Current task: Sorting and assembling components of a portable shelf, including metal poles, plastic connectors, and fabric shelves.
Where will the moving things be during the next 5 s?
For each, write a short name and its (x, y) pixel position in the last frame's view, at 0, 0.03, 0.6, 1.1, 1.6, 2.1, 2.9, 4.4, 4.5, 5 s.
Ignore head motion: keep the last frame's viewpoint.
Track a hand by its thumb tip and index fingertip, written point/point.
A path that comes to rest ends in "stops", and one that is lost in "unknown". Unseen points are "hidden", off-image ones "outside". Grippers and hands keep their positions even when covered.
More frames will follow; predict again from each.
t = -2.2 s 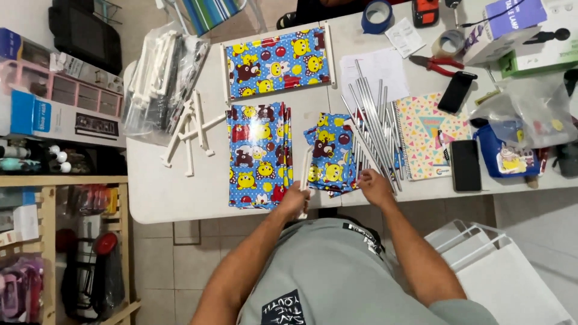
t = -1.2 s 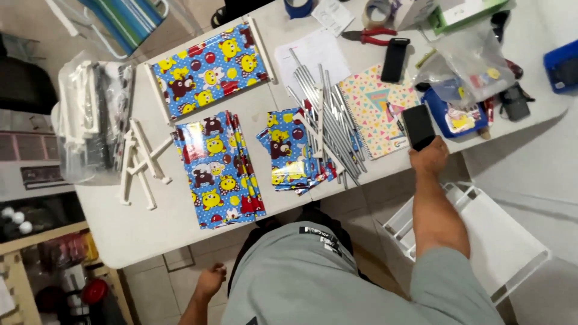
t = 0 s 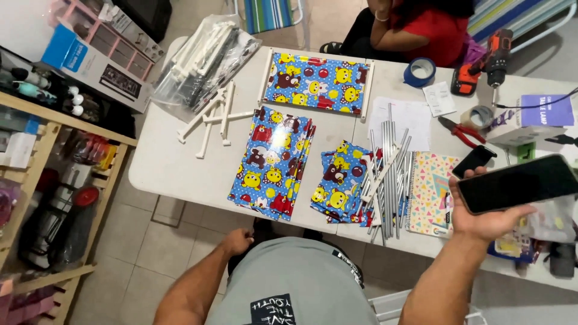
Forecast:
black smartphone in beige case: (517, 183) (509, 181) (358, 186) (342, 183) (338, 182) (336, 180) (335, 177) (317, 178) (298, 177) (124, 207)
left hand: (253, 238)/(252, 237) (252, 238)/(252, 236) (310, 195)/(319, 185) (325, 187)/(337, 172) (321, 183)/(333, 169) (321, 182)/(332, 166) (319, 184)/(329, 165) (310, 199)/(316, 165) (297, 201)/(298, 166) (200, 225)/(150, 207)
right hand: (534, 211)/(490, 170) (527, 206)/(481, 168) (408, 191)/(350, 184) (380, 192)/(341, 185) (370, 196)/(343, 181) (360, 203)/(342, 180) (347, 218)/(341, 184) (354, 188)/(347, 168) (335, 171)/(326, 163) (198, 193)/(178, 181)

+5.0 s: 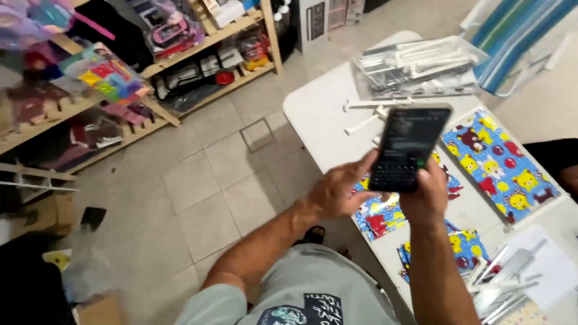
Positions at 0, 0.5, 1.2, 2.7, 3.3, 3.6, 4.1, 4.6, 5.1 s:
black smartphone in beige case: (406, 149) (411, 162) outside outside outside outside outside outside outside
left hand: (376, 195)/(377, 154) (381, 211)/(375, 177) outside outside outside outside outside outside outside
right hand: (420, 180)/(409, 156) (427, 190)/(406, 179) outside outside outside outside outside outside outside

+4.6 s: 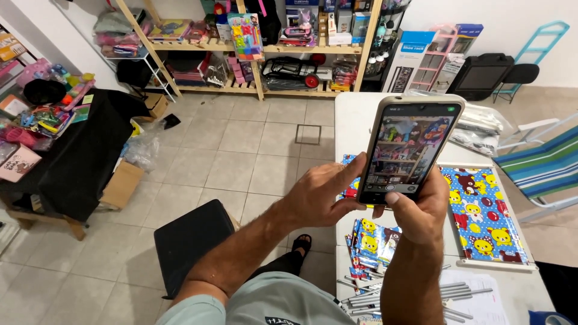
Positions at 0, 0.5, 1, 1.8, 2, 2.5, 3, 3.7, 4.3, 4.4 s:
black smartphone in beige case: (408, 152) (407, 151) (407, 150) (408, 148) (408, 147) (409, 147) (411, 147) (408, 149) (402, 163) (398, 165)
left hand: (362, 206)/(365, 159) (361, 206)/(364, 159) (362, 205)/(363, 158) (361, 205)/(361, 157) (361, 204)/(361, 156) (361, 204)/(362, 157) (362, 204)/(364, 158) (360, 204)/(360, 159) (354, 217)/(353, 171) (350, 220)/(351, 175)
right hand: (388, 196)/(392, 173) (386, 194)/(392, 172) (387, 193)/(391, 172) (387, 188)/(390, 169) (387, 188)/(391, 169) (384, 191)/(391, 167) (387, 188)/(393, 167) (387, 189)/(390, 170) (378, 201)/(382, 184) (374, 204)/(378, 186)

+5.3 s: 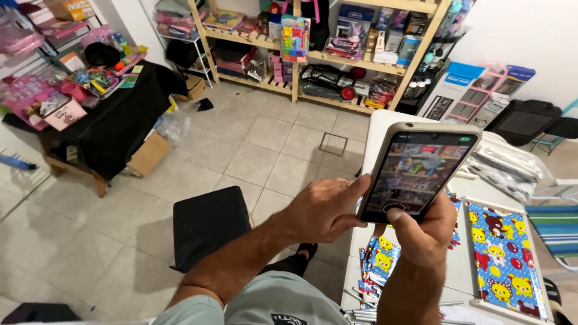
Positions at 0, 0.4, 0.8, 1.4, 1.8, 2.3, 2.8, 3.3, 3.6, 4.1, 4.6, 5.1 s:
black smartphone in beige case: (415, 174) (400, 166) (385, 161) (369, 155) (357, 149) (350, 149) (345, 140) (339, 138) (341, 139) (349, 140) (357, 140) (378, 147)
left hand: (365, 222)/(368, 178) (349, 217)/(352, 175) (339, 214)/(339, 170) (328, 210)/(325, 166) (321, 207)/(314, 163) (315, 206)/(305, 163) (308, 200)/(298, 158) (306, 201)/(293, 154) (306, 200)/(295, 157) (312, 200)/(303, 157) (318, 199)/(310, 156) (333, 204)/(329, 159)
right hand: (382, 213)/(388, 194) (376, 207)/(378, 197) (362, 201)/(365, 191) (345, 195)/(350, 183) (338, 189)/(341, 179) (332, 189)/(336, 180) (325, 182)/(329, 173) (321, 180)/(324, 172) (321, 180)/(326, 171) (329, 181)/(333, 172) (335, 180)/(340, 170) (354, 189)/(359, 178)

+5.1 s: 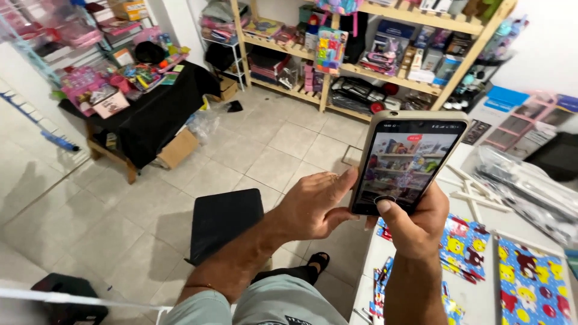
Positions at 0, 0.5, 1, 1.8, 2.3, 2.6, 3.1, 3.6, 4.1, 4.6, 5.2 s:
black smartphone in beige case: (407, 164) (479, 200) (538, 235) (414, 169) (336, 125) (326, 104) (334, 63) (373, 62) (383, 95) (382, 126) (375, 151)
left hand: (354, 216)/(356, 171) (402, 238)/(418, 192) (440, 259)/(472, 217) (372, 218)/(377, 173) (315, 180)/(305, 139) (309, 152)/(296, 113) (319, 104)/(312, 66) (344, 93)/(345, 56) (349, 134)/(350, 94) (344, 176)/(340, 130) (333, 208)/(328, 162)
right hand: (378, 203)/(384, 193) (437, 231)/(446, 224) (483, 257)/(494, 246) (385, 203)/(388, 198) (326, 158)/(329, 155) (316, 130)/(320, 128) (325, 80)/(329, 82) (355, 78)/(357, 82) (362, 113)/(366, 116) (357, 158)/(362, 155) (348, 189)/(354, 181)

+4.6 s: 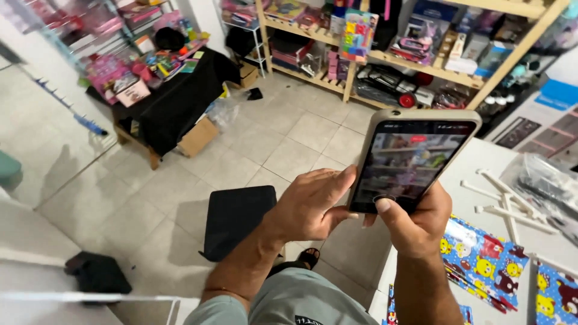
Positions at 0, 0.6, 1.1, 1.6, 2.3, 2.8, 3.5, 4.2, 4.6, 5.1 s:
black smartphone in beige case: (410, 163) (398, 198) (407, 210) (416, 213) (450, 224) (480, 235) (505, 240) (516, 243) (527, 250) (527, 254)
left hand: (359, 216)/(357, 168) (344, 252)/(339, 207) (348, 261)/(344, 215) (354, 260)/(353, 218) (373, 265)/(379, 221) (392, 266)/(406, 221) (408, 272)/(429, 225) (419, 274)/(439, 226) (426, 278)/(448, 231) (429, 282)/(452, 236)
right hand: (376, 198)/(383, 193) (362, 242)/(370, 230) (369, 252)/(378, 240) (378, 252)/(387, 238) (405, 265)/(417, 254) (428, 270)/(441, 263) (434, 274)/(454, 257) (442, 273)/(462, 255) (451, 281)/(470, 267) (450, 284)/(470, 267)

